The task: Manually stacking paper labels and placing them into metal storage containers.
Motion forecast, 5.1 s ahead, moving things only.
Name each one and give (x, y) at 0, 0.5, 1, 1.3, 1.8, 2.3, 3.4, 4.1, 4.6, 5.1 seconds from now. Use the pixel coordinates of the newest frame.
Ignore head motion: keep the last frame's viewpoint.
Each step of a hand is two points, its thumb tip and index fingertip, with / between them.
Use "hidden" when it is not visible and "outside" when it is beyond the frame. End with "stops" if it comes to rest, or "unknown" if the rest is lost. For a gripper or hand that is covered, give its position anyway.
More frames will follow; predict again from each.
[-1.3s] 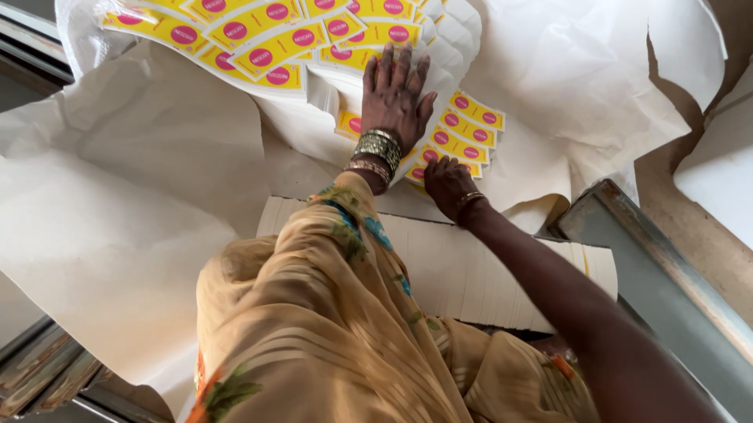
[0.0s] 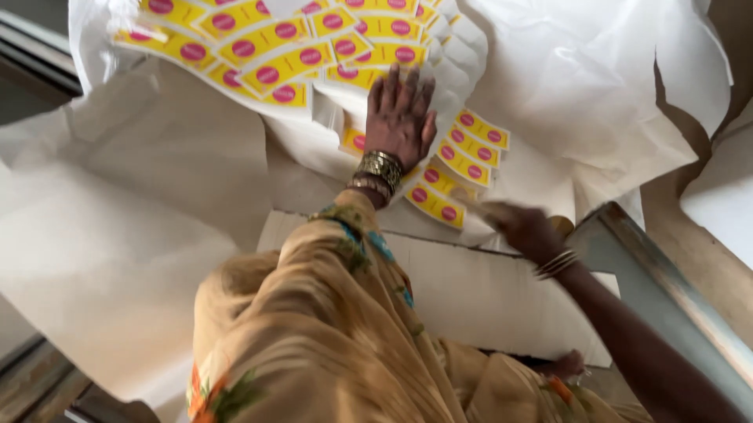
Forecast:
small stack of yellow and pink paper labels: (480, 209) (555, 298) (537, 349) outside (496, 338) (505, 326) (511, 325) (495, 309) (510, 319) (503, 313)
left hand: (430, 116)/(427, 78) (536, 290)/(527, 283) (517, 341)/(528, 326) (382, 288)/(399, 270) (475, 310)/(504, 309) (502, 314)/(493, 291) (470, 311)/(479, 286) (472, 307)/(470, 283) (489, 315)/(483, 288) (454, 308)/(474, 286)
right hand: (493, 225)/(491, 210) (581, 316)/(573, 291) (563, 358)/(571, 346) (616, 404)/(585, 384) (509, 340)/(514, 319) (520, 357)/(527, 341) (532, 357)/(569, 334) (508, 334)/(528, 311) (524, 344)/(542, 321) (520, 340)/(538, 308)

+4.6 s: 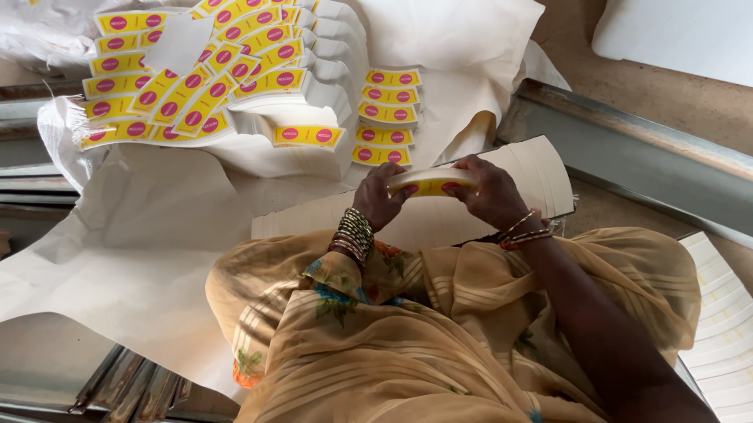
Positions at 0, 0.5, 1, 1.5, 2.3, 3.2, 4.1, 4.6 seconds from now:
small stack of yellow and pink paper labels: (432, 182) (431, 183) (434, 182) (426, 181) (423, 178) (435, 179) (626, 141) (597, 159)
left hand: (417, 188)/(405, 173) (400, 203)/(406, 178) (414, 194)/(403, 175) (418, 192)/(405, 175) (412, 185)/(399, 172) (414, 201)/(406, 184) (564, 160)/(561, 138) (566, 184)/(571, 176)
right hand: (444, 191)/(455, 170) (450, 195)/(443, 160) (452, 190)/(453, 156) (445, 194)/(446, 172) (441, 189)/(448, 170) (449, 184)/(458, 145) (638, 151)/(651, 148) (597, 161)/(613, 157)

